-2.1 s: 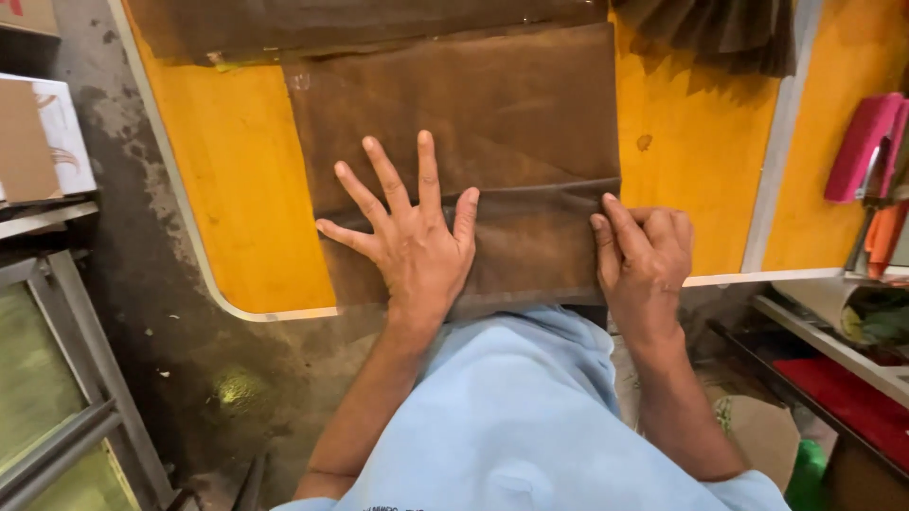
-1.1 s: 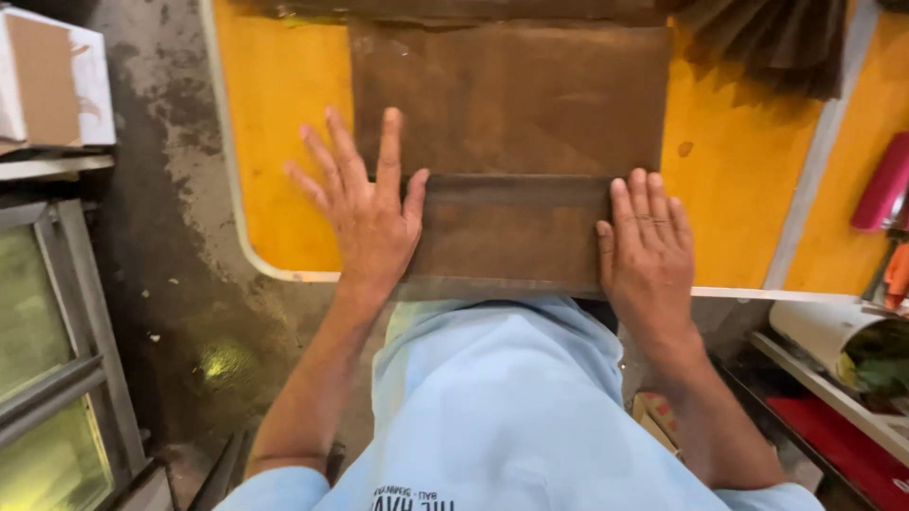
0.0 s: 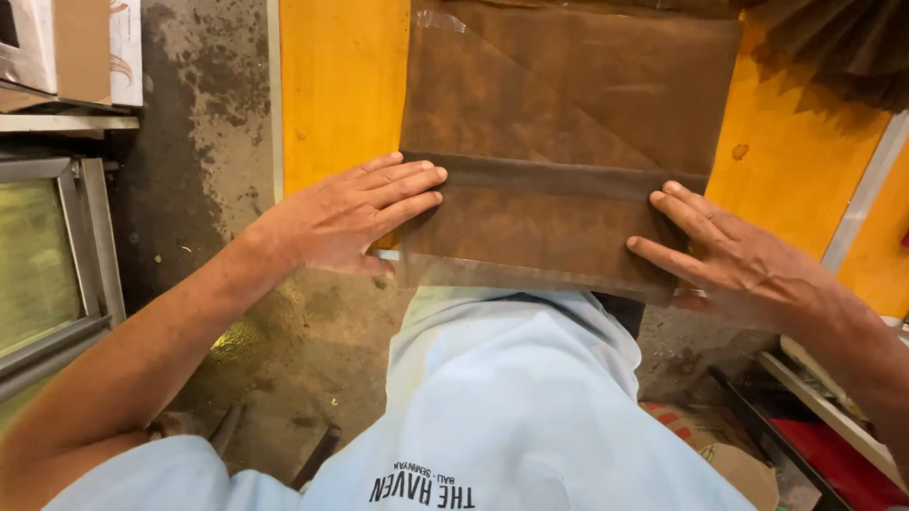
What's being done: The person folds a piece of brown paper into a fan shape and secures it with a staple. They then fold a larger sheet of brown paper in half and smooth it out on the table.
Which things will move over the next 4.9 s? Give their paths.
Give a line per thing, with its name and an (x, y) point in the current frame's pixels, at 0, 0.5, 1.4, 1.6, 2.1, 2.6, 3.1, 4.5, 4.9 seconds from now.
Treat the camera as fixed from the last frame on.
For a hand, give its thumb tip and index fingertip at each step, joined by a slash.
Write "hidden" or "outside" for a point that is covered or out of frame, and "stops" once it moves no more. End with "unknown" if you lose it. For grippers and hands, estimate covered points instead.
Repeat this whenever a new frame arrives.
translucent brown paper sheet: (560, 149) (565, 129) (567, 106) (567, 104) (569, 101) (572, 96) (573, 94) (568, 87) (564, 86)
left hand: (386, 274)/(437, 194) (412, 193)/(421, 191) (422, 150)/(400, 156) (423, 148)/(397, 153) (413, 153)/(430, 148) (420, 160)/(441, 130) (499, 162)/(440, 126) (569, 223)/(601, 167) (566, 226)/(600, 170)
right hand: (682, 300)/(636, 240) (683, 218)/(674, 205) (693, 181)/(750, 141) (692, 180)/(743, 141) (689, 180)/(720, 149) (688, 169)/(692, 168) (690, 168)/(695, 163) (719, 166)/(721, 146) (575, 226)/(599, 172)

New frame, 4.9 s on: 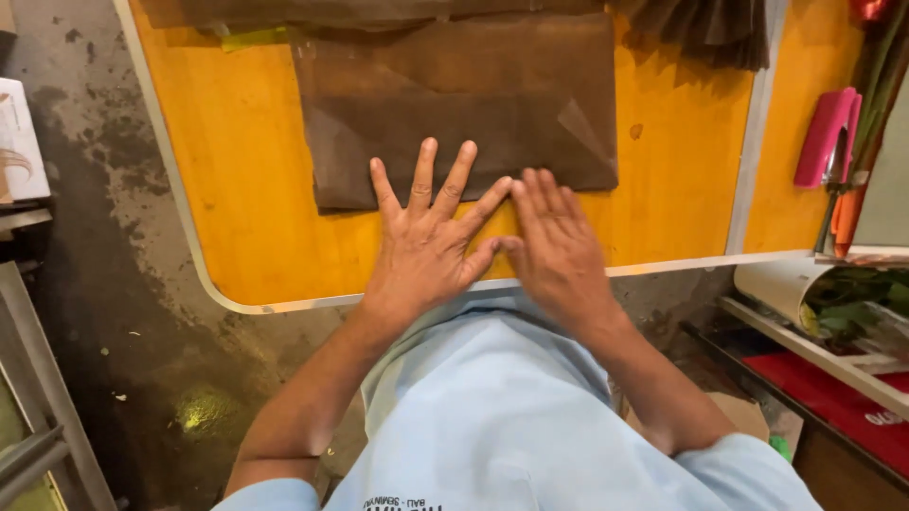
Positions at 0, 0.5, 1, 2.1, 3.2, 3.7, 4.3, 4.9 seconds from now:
translucent brown paper sheet: (460, 111) (464, 109) (458, 111) (461, 111) (470, 116) (469, 114) (472, 127) (467, 117)
left hand: (497, 240)/(513, 182) (498, 241)/(510, 188) (494, 240)/(511, 181) (378, 203)/(373, 193) (357, 213)/(321, 76) (355, 211)/(278, 98) (318, 184)/(325, 184) (311, 174)/(321, 166)
right hand: (505, 237)/(515, 182) (481, 244)/(482, 191) (575, 218)/(596, 167) (564, 161)/(561, 152) (595, 159)/(606, 150) (631, 169)/(605, 159) (636, 170)/(612, 166) (603, 171)/(597, 174)

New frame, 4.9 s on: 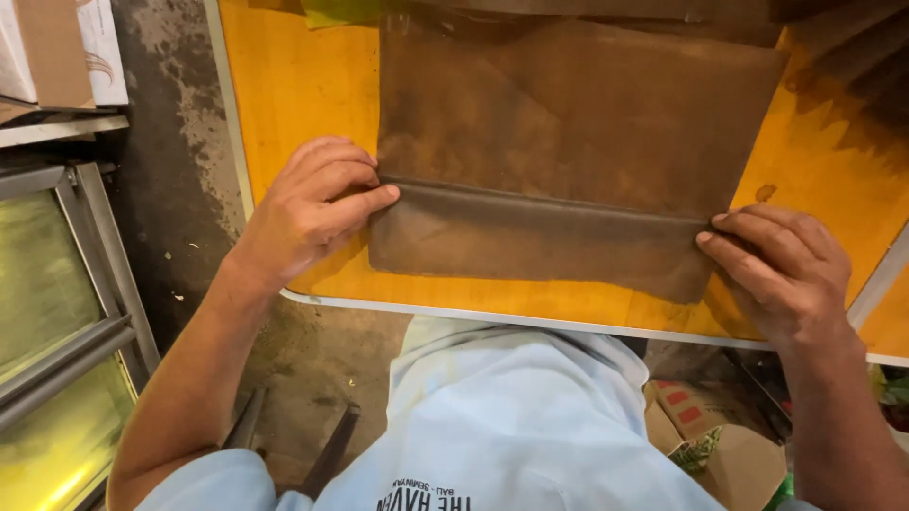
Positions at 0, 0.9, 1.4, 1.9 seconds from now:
left hand: (381, 192)/(394, 187) (364, 207)/(391, 180) (431, 176)/(396, 189) (460, 210)/(484, 188)
right hand: (710, 237)/(702, 240) (718, 239)/(700, 233) (690, 235)/(702, 235) (692, 244)/(708, 237)

